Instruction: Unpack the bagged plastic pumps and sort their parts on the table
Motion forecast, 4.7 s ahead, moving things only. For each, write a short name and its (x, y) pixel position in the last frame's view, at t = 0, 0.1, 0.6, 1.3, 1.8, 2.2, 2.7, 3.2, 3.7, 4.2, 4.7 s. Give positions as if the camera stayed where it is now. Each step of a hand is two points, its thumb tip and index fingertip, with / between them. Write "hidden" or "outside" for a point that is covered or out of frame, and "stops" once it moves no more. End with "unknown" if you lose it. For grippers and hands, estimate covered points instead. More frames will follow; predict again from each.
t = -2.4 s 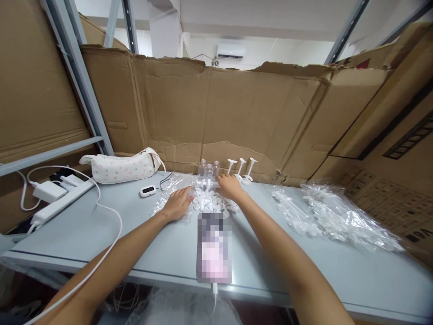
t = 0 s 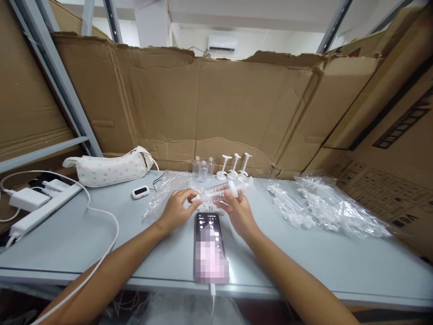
clear plastic pump barrel: (214, 193) (214, 194) (218, 193) (236, 186) (214, 196) (207, 201) (204, 202) (201, 194) (192, 168) (197, 166) (199, 169)
white pump plunger with collar: (240, 187) (240, 188) (248, 188) (264, 181) (239, 186) (230, 192) (226, 194) (241, 182) (262, 180) (255, 182) (245, 184)
left hand: (200, 200)/(199, 202) (199, 196)/(196, 208) (202, 202)/(200, 199) (202, 199)/(202, 200) (205, 207)/(209, 188) (207, 212)/(208, 194) (205, 213)/(210, 204) (204, 203)/(199, 190) (195, 174)/(193, 160) (198, 171)/(196, 161) (198, 180)/(200, 171)
right hand: (225, 191)/(223, 189) (224, 193)/(222, 190) (228, 196)/(228, 185) (245, 185)/(241, 178) (225, 192)/(224, 188) (228, 191)/(222, 188) (228, 192)/(219, 192) (254, 176)/(244, 175) (276, 168)/(267, 173) (265, 171)/(257, 175) (249, 176)/(245, 179)

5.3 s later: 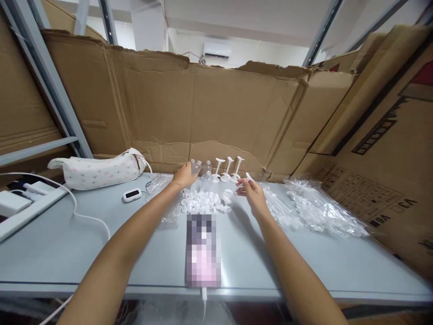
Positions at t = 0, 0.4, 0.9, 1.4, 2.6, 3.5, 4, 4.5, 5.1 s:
white pump plunger with collar: (238, 187) (238, 187) (238, 188) (240, 186) (224, 177) stops
clear plastic bag: (281, 209) (281, 209) (281, 209) (281, 209) (281, 209) (262, 190) (201, 202) (193, 205) (198, 198)
clear pump with white plunger: (284, 214) (284, 214) (284, 214) (284, 214) (284, 214) (266, 192) (208, 201) (200, 204) (201, 198)
left hand: (197, 175)/(193, 168) (197, 178)/(191, 170) (214, 183)/(209, 189) (212, 182)/(205, 189) (185, 200)/(186, 206) (191, 204)/(193, 205) (194, 201)/(199, 201) (183, 193)/(204, 196) (190, 190)/(198, 184)
right hand: (242, 178)/(238, 182) (242, 178)/(238, 182) (242, 179)/(238, 182) (243, 179)/(240, 181) (233, 184)/(234, 185) (258, 192)/(262, 188) (222, 213)/(216, 198) (213, 210)/(205, 197) (210, 206)/(204, 179)

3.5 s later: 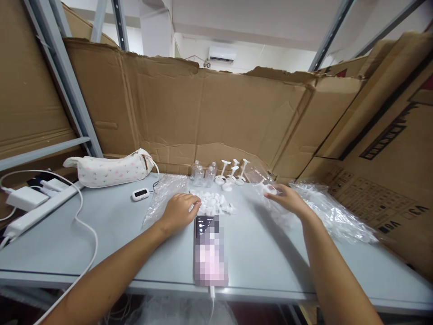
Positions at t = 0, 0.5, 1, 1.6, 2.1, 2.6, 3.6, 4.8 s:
clear plastic bag: (271, 191) (216, 200) (210, 203) (213, 196) (220, 183) (223, 185) (227, 187) (261, 177)
clear pump with white plunger: (273, 194) (218, 201) (211, 204) (212, 197) (218, 184) (220, 187) (219, 188) (213, 186)
left hand: (199, 204)/(201, 206) (203, 201)/(207, 202) (192, 193)/(212, 196) (199, 190)/(206, 185) (189, 180)/(196, 172) (196, 186)/(198, 180) (203, 197)/(204, 184) (201, 194)/(199, 185)
right hand: (264, 194)/(268, 190) (229, 213)/(223, 198) (221, 211)/(212, 198) (218, 207)/(212, 180) (237, 185)/(239, 172) (248, 181)/(242, 173) (242, 183)/(236, 176) (275, 178)/(273, 170)

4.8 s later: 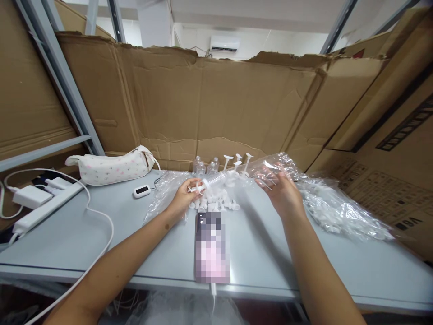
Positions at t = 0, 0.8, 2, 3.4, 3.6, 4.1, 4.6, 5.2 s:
clear plastic bag: (264, 172) (286, 169) (268, 174) (196, 225) (202, 235) (208, 235) (206, 219) (203, 212)
left hand: (202, 191)/(200, 182) (202, 177)/(200, 172) (204, 178)/(206, 174) (211, 206)/(205, 179) (210, 204)/(213, 187) (207, 199)/(206, 181) (202, 194)/(197, 170) (204, 198)/(207, 184)
right hand: (279, 172)/(277, 164) (303, 178)/(304, 170) (285, 174)/(284, 170) (222, 199)/(221, 181) (222, 201)/(215, 186) (227, 195)/(220, 183) (223, 200)/(215, 186) (223, 202)/(215, 187)

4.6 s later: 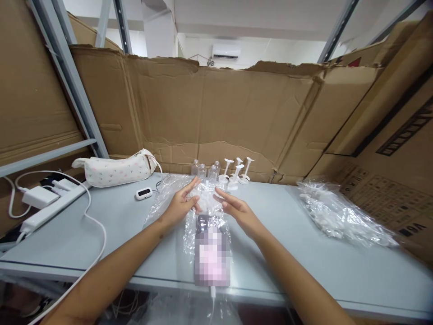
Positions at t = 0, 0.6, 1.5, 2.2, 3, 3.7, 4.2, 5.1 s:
clear plastic bag: (206, 221) (205, 214) (216, 191) (219, 175) (221, 173) (221, 171) (219, 172) (219, 165)
left hand: (202, 196)/(198, 173) (204, 200)/(208, 186) (208, 211)/(212, 192) (211, 230)/(220, 203) (207, 218)/(221, 202) (205, 200)/(208, 200) (204, 197)/(202, 197) (197, 194)/(196, 180)
right hand: (222, 202)/(215, 189) (222, 204)/(215, 190) (228, 199)/(229, 177) (227, 196)/(225, 183) (230, 197)/(225, 182) (224, 213)/(222, 183) (221, 210)/(222, 182) (225, 205)/(222, 182)

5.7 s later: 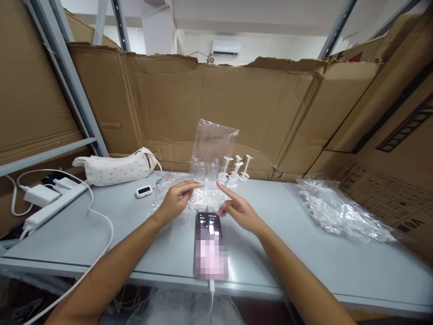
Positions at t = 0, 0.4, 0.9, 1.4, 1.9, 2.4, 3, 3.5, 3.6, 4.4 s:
clear plastic bag: (212, 163) (179, 168) (171, 192) (172, 197) (174, 200) (169, 188) stops
clear pump with white plunger: hidden (214, 185) (214, 185) (214, 185) (214, 185) (214, 185) (211, 182) (213, 172) (219, 169) (220, 193)
left hand: (192, 190)/(202, 185) (172, 185)/(170, 171) (160, 202)/(160, 187) (162, 195)/(166, 189) (186, 191)/(186, 184) (186, 191)/(186, 185) (206, 219)/(212, 211) (202, 213)/(207, 211) (204, 215)/(209, 212) (201, 204)/(200, 198)
right hand: (223, 204)/(218, 182) (223, 205)/(216, 185) (222, 203)/(214, 193) (221, 207)/(212, 202) (223, 204)/(214, 200) (229, 192)/(222, 185) (217, 187)/(213, 179) (222, 182)/(218, 172) (226, 181)/(222, 173) (229, 199)/(219, 192)

